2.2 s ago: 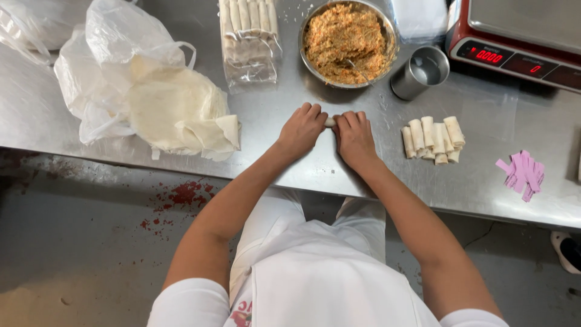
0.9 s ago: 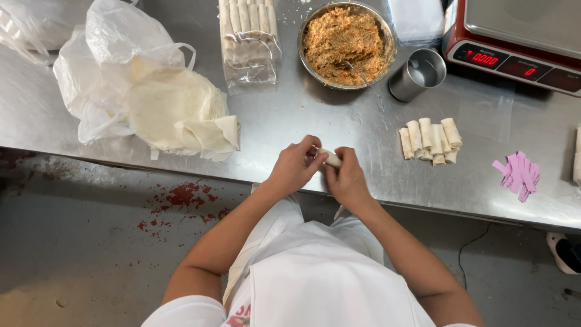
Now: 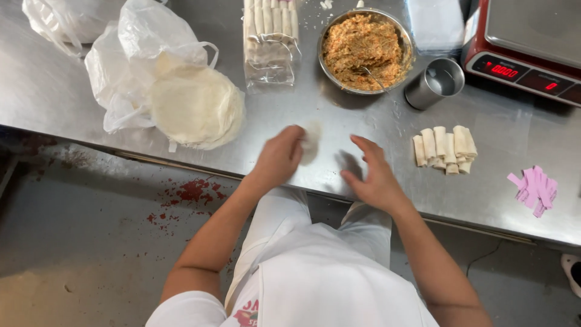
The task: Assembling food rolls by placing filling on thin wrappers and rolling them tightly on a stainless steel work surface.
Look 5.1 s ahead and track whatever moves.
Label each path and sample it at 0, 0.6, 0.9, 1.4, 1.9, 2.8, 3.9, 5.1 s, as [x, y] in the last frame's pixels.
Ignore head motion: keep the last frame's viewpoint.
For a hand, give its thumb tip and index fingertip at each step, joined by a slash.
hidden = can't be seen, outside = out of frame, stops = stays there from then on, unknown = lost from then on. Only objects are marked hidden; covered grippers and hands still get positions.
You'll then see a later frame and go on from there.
spring roll wrapper: [310, 143] [361, 140] [339, 159] [336, 163] [338, 163] [343, 164] [339, 146] [335, 149]
metal fork: [370, 76] [370, 76] [370, 76] [370, 76] [370, 76] [370, 80] [352, 96] [352, 96]
left hand: [300, 147]/[304, 136] [336, 143]/[338, 140] [322, 180]/[331, 180] [341, 179]/[325, 147] [341, 183]/[317, 149] [341, 182]/[318, 149] [337, 166]/[336, 157] [322, 165]/[328, 161]
right hand: [342, 175]/[352, 138] [387, 153]/[390, 148] [416, 109]/[422, 99] [333, 154]/[330, 135] [346, 116]/[348, 108] [391, 90]/[382, 84] [345, 166]/[343, 156] [344, 166]/[345, 160]

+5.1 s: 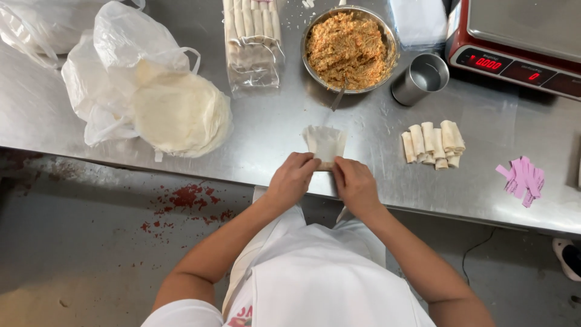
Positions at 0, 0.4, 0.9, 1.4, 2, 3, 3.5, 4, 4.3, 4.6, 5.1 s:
spring roll wrapper: [324, 151] [326, 150] [327, 148] [328, 141] [329, 132] [328, 172] [433, 124] [432, 126] [437, 132] stops
stack of thin wrappers: [182, 114] [182, 114] [182, 114] [182, 114] [182, 114] [182, 114] [182, 114] [164, 114] [157, 113] [122, 82] [153, 57]
left hand: [312, 168]/[318, 164] [321, 172]/[324, 165] [318, 152]/[323, 151] [319, 137]/[324, 135] [320, 133]/[322, 131] [318, 178]/[324, 167] [210, 115]/[196, 103] [88, 118]/[92, 116] [53, 105]/[59, 91] [14, 78]/[23, 49] [99, 46]/[100, 29]
right hand: [334, 168]/[334, 162] [329, 172]/[327, 170] [338, 157]/[338, 155] [339, 135]/[345, 136] [337, 135]/[336, 131] [323, 189]/[340, 162] [431, 130]/[444, 130] [408, 134]/[410, 127] [374, 144]/[373, 137] [361, 148]/[361, 146] [330, 156]/[329, 147]

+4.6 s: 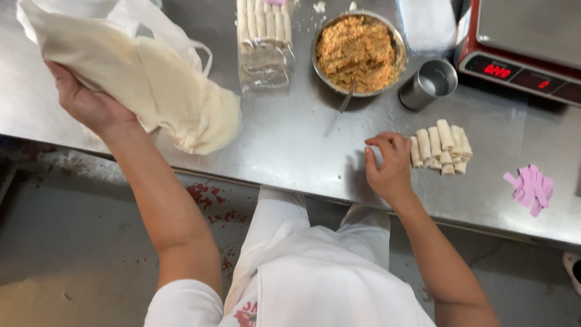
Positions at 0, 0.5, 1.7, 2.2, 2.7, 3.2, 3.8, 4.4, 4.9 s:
stack of thin wrappers: [136, 80] [169, 55] [231, 141] stops
spring roll wrapper: hidden hidden [297, 135] [309, 154] [240, 130] [231, 143] stops
spring roll wrapper: hidden hidden hidden [313, 157] [312, 153] [317, 165] [322, 177] [322, 177] [229, 120]
spring roll wrapper: hidden hidden hidden [315, 157] [315, 154] [322, 165] [326, 176] [327, 178] [334, 145]
left hand: [36, 74]/[45, 47] [118, 44]/[119, 27] [314, 176]/[319, 161] [296, 153]/[297, 155] [194, 110]/[208, 104] [313, 159]/[307, 156] [324, 179]/[327, 167] [322, 173]/[326, 173] [194, 131]/[208, 124]
right hand: [368, 147]/[368, 146] [337, 154]/[336, 146] [331, 146]/[319, 148] [340, 168]/[335, 167] [334, 153]/[332, 152] [335, 170]/[331, 173] [339, 169]/[336, 168] [333, 177]/[335, 170] [378, 163]/[380, 166]

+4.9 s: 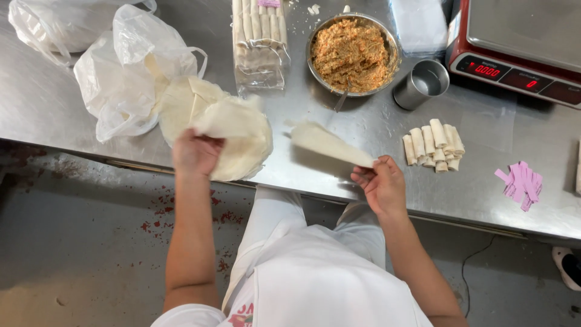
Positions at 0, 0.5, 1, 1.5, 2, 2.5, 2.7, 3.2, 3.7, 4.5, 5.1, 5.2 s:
metal fork: [342, 100] [342, 100] [342, 100] [342, 100] [342, 100] [341, 100] [369, 76] [353, 79] [369, 143] [354, 81] [371, 95] [367, 128]
spring roll wrapper: [227, 119] [220, 174] [347, 136] [327, 167] [323, 164] [328, 162] [330, 165] [330, 164] stops
spring roll wrapper: [330, 145] [249, 126] [234, 134] stops
portion of orange filling: hidden hidden hidden hidden hidden hidden hidden hidden [329, 147] [325, 177] stops
portion of orange filling: hidden hidden hidden hidden hidden hidden hidden hidden hidden hidden [328, 95] [326, 136]
left hand: [191, 129]/[206, 123] [191, 149]/[211, 156] [313, 123]/[319, 124] [309, 193]/[319, 181] [333, 189]/[315, 156] [334, 197]/[314, 157] [326, 206]/[317, 159] [321, 203]/[318, 158] [318, 194]/[317, 193] [314, 194]/[314, 193] stops
right hand: [374, 163]/[376, 166] [277, 155]/[274, 125] [369, 148]/[373, 144] [408, 108]/[423, 90] [324, 157]/[322, 140] [328, 110]/[350, 102] [384, 71]/[382, 72] [367, 84]/[361, 81] [397, 133]/[386, 138] [383, 74]/[374, 76] [406, 93]/[393, 92] [402, 118]/[391, 118]

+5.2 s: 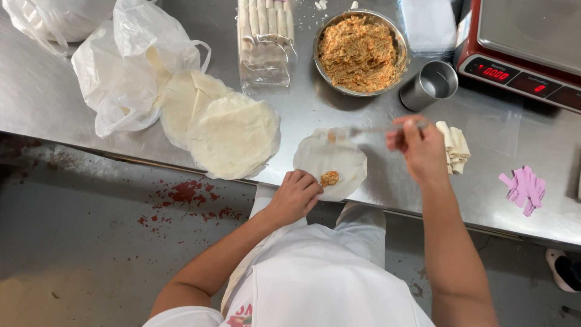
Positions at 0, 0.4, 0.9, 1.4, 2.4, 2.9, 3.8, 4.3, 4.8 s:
metal fork: [374, 131] [388, 82] [369, 98] stops
spring roll wrapper: [330, 164] [339, 153] [331, 153] [333, 152] [334, 150] [336, 145] [337, 157] [338, 152] [337, 177]
portion of orange filling: [330, 178] [334, 165] hidden hidden hidden hidden hidden hidden hidden
left hand: [316, 195]/[318, 193] [326, 152]/[326, 144] [324, 178]/[324, 173] [305, 173]/[315, 163] [326, 163]/[328, 159] [325, 155]/[327, 153] [329, 165]/[325, 161] [332, 158]/[327, 152] [329, 183]/[325, 171]
right hand: [409, 121]/[398, 121] [418, 97]/[410, 88] [338, 183]/[340, 176] [346, 184]/[345, 169] [342, 168]/[345, 164] [341, 157]/[343, 154] [339, 166]/[348, 160] [338, 158]/[341, 151] [344, 173]/[347, 174]

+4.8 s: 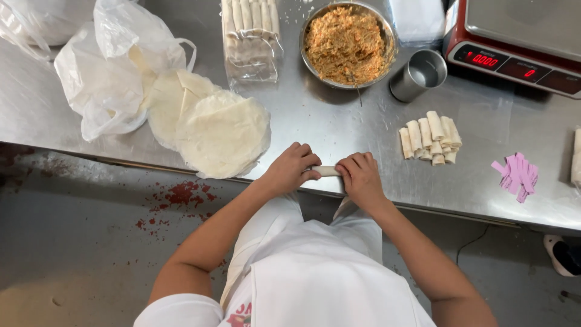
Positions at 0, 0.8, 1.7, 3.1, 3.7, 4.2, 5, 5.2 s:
metal fork: [358, 91] [358, 91] [358, 91] [358, 91] [368, 79] [364, 80] [366, 157] [359, 138]
spring roll wrapper: [328, 171] [417, 122] [424, 130] stops
spring roll wrapper: [225, 130] [225, 131] [125, 101] [324, 159] stops
left hand: [321, 177]/[317, 166] [267, 151]/[261, 140] [69, 87]/[82, 76] [318, 183]/[317, 179] [324, 190]/[308, 157] [313, 197]/[314, 162] [318, 192]/[313, 191] [320, 184]/[316, 182]
right hand: [336, 167]/[339, 168] [409, 130]/[421, 126] [253, 171]/[247, 149] [396, 89]/[413, 69] [378, 80]/[376, 77] [378, 79]/[367, 78] [387, 148]/[380, 151] [382, 136]/[372, 134]

